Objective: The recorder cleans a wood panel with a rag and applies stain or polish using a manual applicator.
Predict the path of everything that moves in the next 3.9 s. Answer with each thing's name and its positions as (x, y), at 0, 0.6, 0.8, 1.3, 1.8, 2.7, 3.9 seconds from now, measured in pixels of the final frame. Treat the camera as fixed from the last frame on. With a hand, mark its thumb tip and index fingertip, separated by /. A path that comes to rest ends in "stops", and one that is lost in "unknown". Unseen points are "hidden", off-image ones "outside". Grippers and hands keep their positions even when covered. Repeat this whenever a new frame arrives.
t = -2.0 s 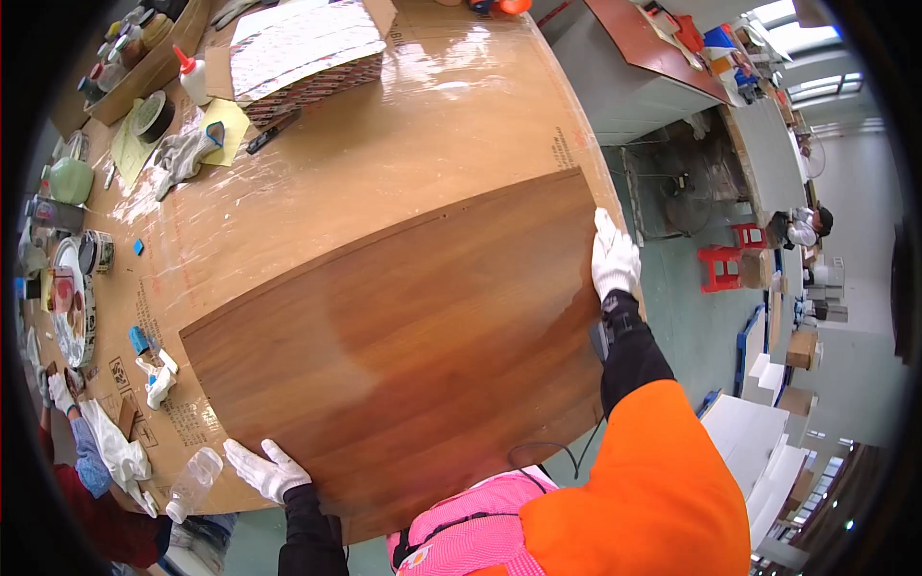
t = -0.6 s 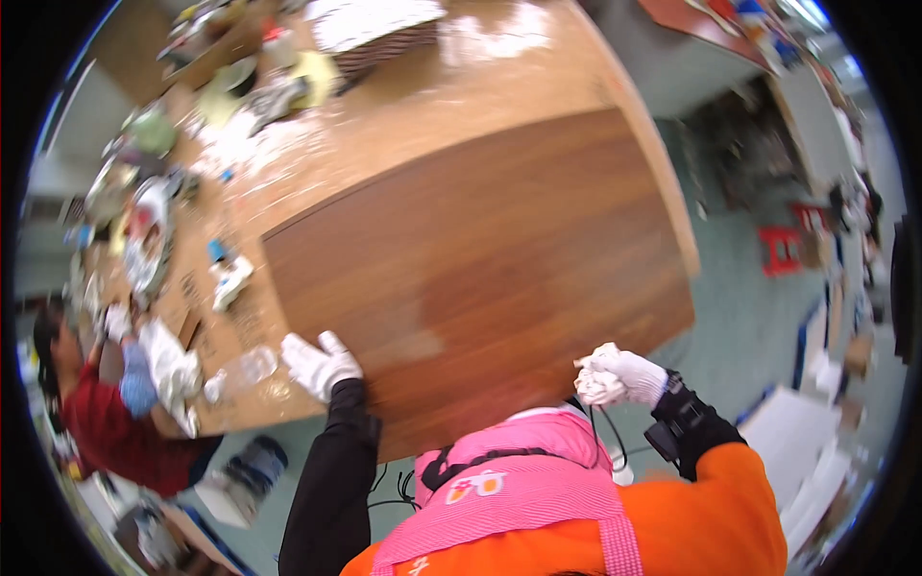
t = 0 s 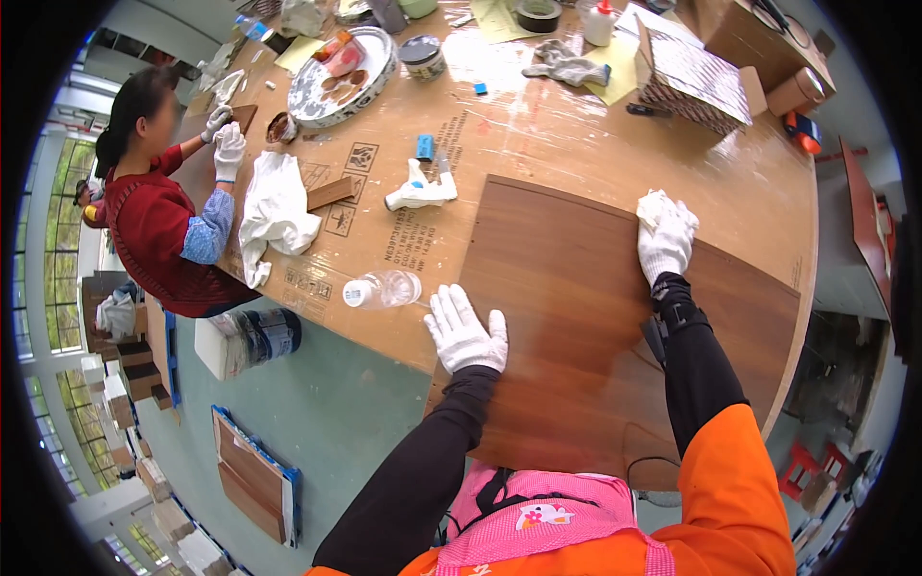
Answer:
white rag: (666, 213) (498, 180) (488, 181) (472, 247) (473, 247) (708, 246) (771, 401)
left hand: (493, 313)/(450, 286) (504, 314)/(458, 288) (506, 314)/(461, 288) (502, 315)/(450, 295) (500, 316)/(455, 289) (483, 314)/(448, 285) (415, 366)/(416, 372)
right hand: (644, 216)/(661, 194) (499, 199)/(488, 178) (487, 202)/(485, 188) (473, 270)/(471, 262) (471, 280)/(461, 256) (698, 254)/(699, 236) (789, 374)/(785, 371)

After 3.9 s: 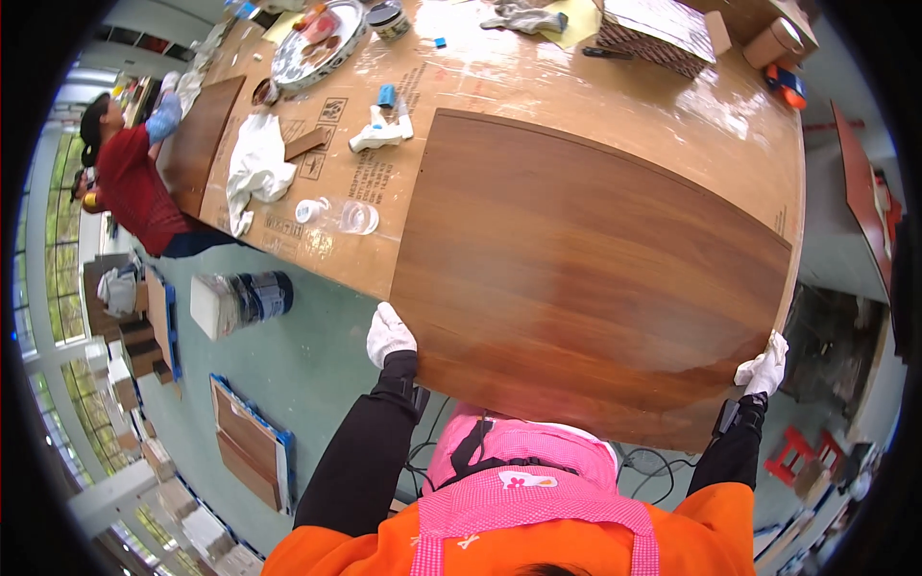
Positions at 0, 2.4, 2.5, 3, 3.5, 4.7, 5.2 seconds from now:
brown wood panel: (591, 274) (594, 280) (593, 284) (576, 295) stops
white rag: (759, 363) (711, 395) (701, 355) (562, 257) (687, 308) (666, 291) (666, 292)
clear plastic bottle with white cap: (339, 215) (339, 215) (339, 215) (339, 215) (405, 154) (576, 230) (560, 236)
left hand: (381, 303)/(386, 313) (390, 320)/(392, 317) (389, 322)/(357, 312) (356, 268)/(301, 254) (417, 189)/(406, 145) (545, 243)/(537, 207) (536, 259)/(519, 221)
right hand: (779, 335)/(774, 332) (735, 379)/(723, 369) (688, 340)/(710, 335) (558, 283)/(558, 257) (662, 301)/(675, 297) (638, 291)/(670, 280) (641, 291)/(673, 280)

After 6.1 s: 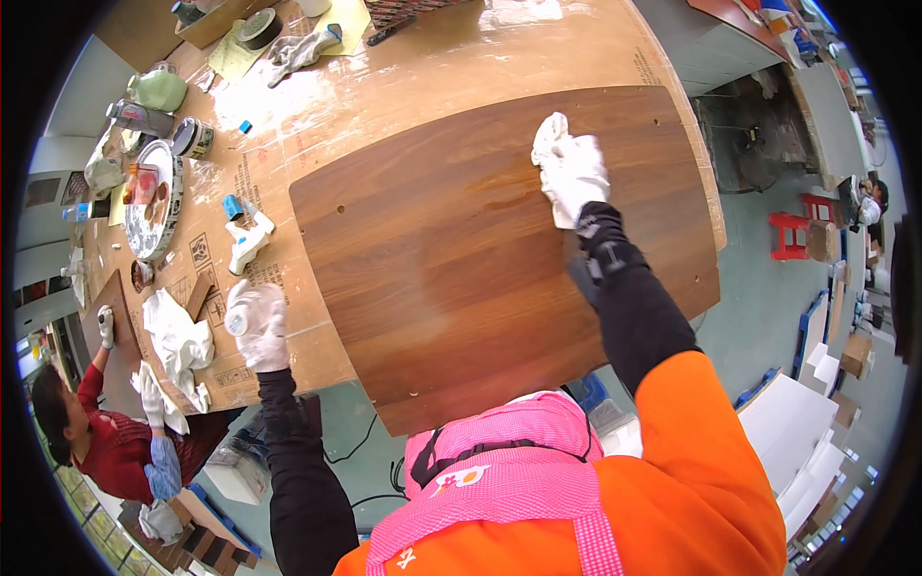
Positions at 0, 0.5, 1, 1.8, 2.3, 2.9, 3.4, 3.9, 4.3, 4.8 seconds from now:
white rag: (559, 156) (509, 190) (538, 183) (491, 198) (470, 244) (473, 264) (382, 224) (535, 129) (444, 298) (354, 202)
left hand: (282, 303)/(242, 284) (291, 314)/(252, 312) (290, 316)/(261, 320) (288, 315)/(253, 315) stops
right hand: (543, 158)/(553, 151) (498, 180)/(500, 176) (517, 172)/(513, 179) (485, 200)/(484, 184) (468, 262)/(473, 256) (475, 276)/(466, 261) (372, 227)/(380, 210) (512, 116)/(526, 118) (428, 308)/(423, 298) (348, 210)/(349, 180)

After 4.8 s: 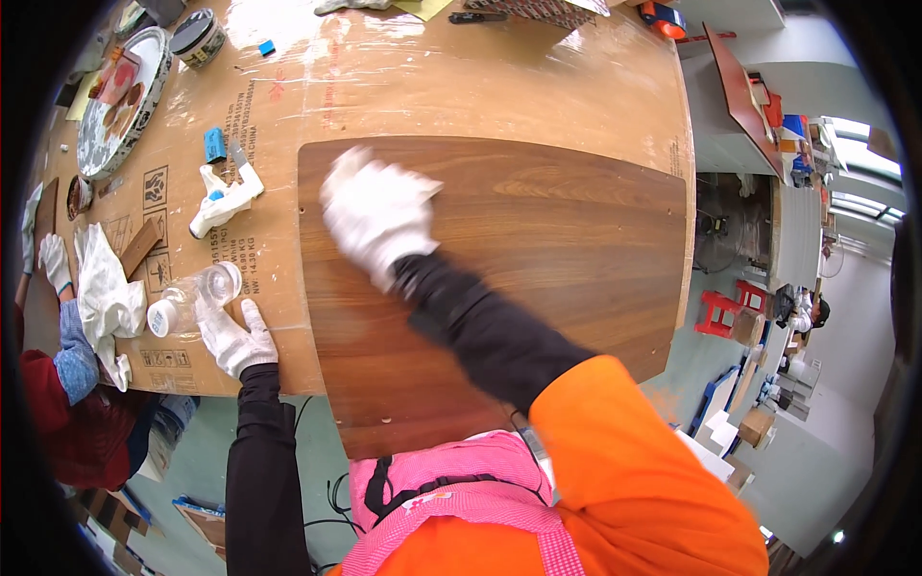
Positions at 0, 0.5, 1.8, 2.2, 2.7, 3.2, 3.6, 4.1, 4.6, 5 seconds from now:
white rag: (366, 190) (607, 203) (341, 202) (324, 173) (333, 137) (336, 140) (349, 440) (355, 422) (340, 233) (327, 210)
left hand: (244, 299)/(202, 288) (243, 305)/(201, 294) (262, 305)/(217, 294) (260, 301)/(221, 295) (262, 297)/(224, 292) (263, 291)/(222, 284) (263, 288)/(218, 276) (252, 288)/(216, 278) (259, 285)/(213, 275) (263, 294)/(222, 286)
right hand: (357, 197)/(368, 161) (587, 235)/(605, 205) (322, 218)/(310, 186) (304, 179)/(309, 158) (321, 153)/(312, 122) (317, 149)/(313, 117) (336, 451)/(335, 445) (353, 432)/(346, 422) (333, 242)/(325, 226) (317, 228)/(310, 213)

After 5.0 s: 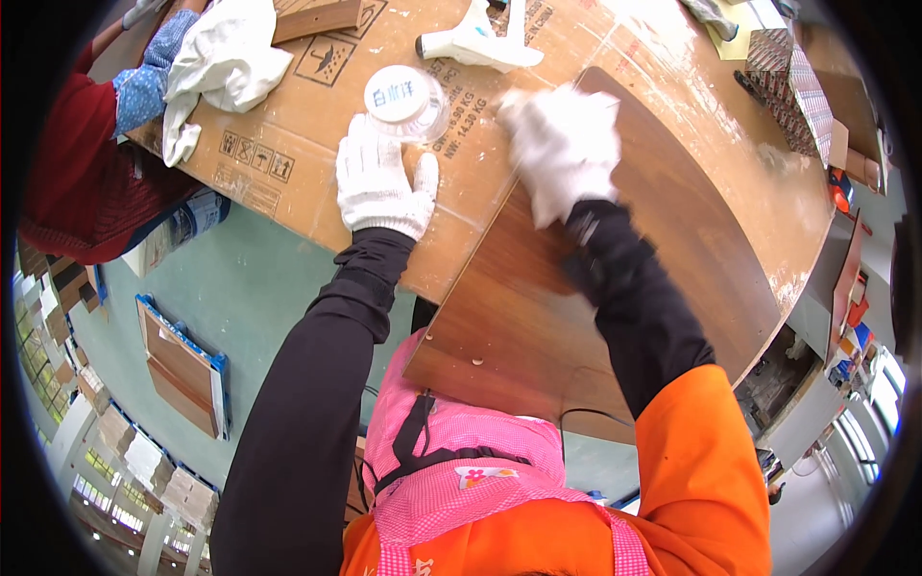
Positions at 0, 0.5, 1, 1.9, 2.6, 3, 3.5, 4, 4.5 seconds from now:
white rag: (550, 132) (562, 122) (740, 247) (758, 294) (760, 278) (733, 368) (731, 365) (758, 319) (631, 327)
left hand: (425, 160)/(387, 122) (421, 167)/(383, 129) (412, 167)/(370, 124) (351, 206)/(312, 174) (536, 247)/(516, 193) (532, 245)/(516, 193) (526, 241)/(516, 191) (534, 241)/(516, 189) (521, 230)/(517, 182)
right hand: (529, 140)/(531, 122) (541, 103)/(546, 105) (742, 223)/(749, 218) (763, 285)/(770, 277) (749, 281)/(764, 270) (739, 356)/(745, 356) (738, 357)/(746, 348) (748, 306)/(758, 297) (618, 346)/(616, 325)

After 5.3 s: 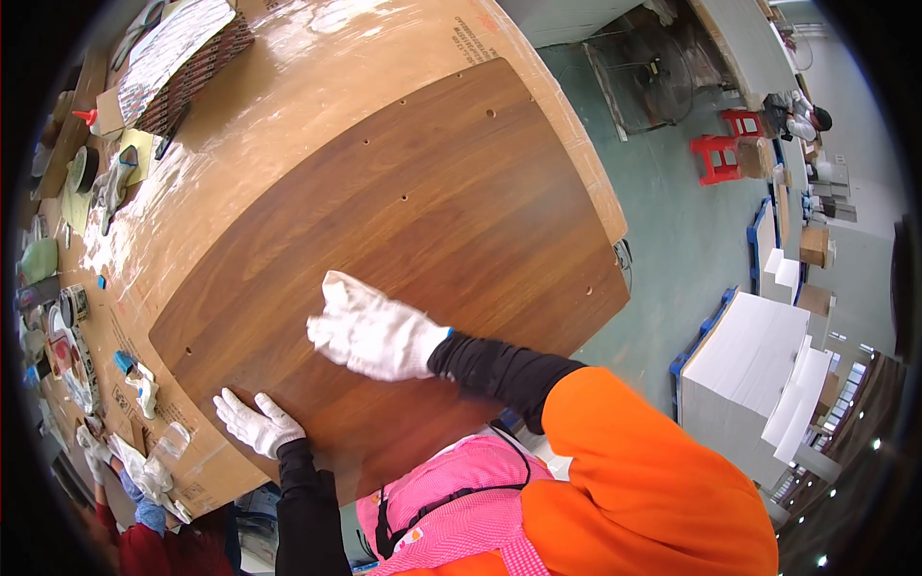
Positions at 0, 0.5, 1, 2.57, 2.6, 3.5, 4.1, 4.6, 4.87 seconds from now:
white rag: (343, 310) (600, 266) (401, 230) (359, 140) (395, 122) (601, 283) (415, 407) (590, 247) (484, 214)
left hand: (255, 394)/(222, 389) (255, 393)/(223, 387) (261, 395)/(225, 391) (281, 400)/(233, 397) (280, 401)/(232, 398) (260, 389)/(223, 388) unknown
right hand: (326, 351)/(313, 335) (597, 244)/(613, 220) (384, 269)/(372, 237) (333, 163)/(327, 130) (374, 132)/(370, 91) (606, 254)/(621, 235) (408, 429)/(397, 412) (594, 224)/(619, 216) (447, 229)/(456, 186)

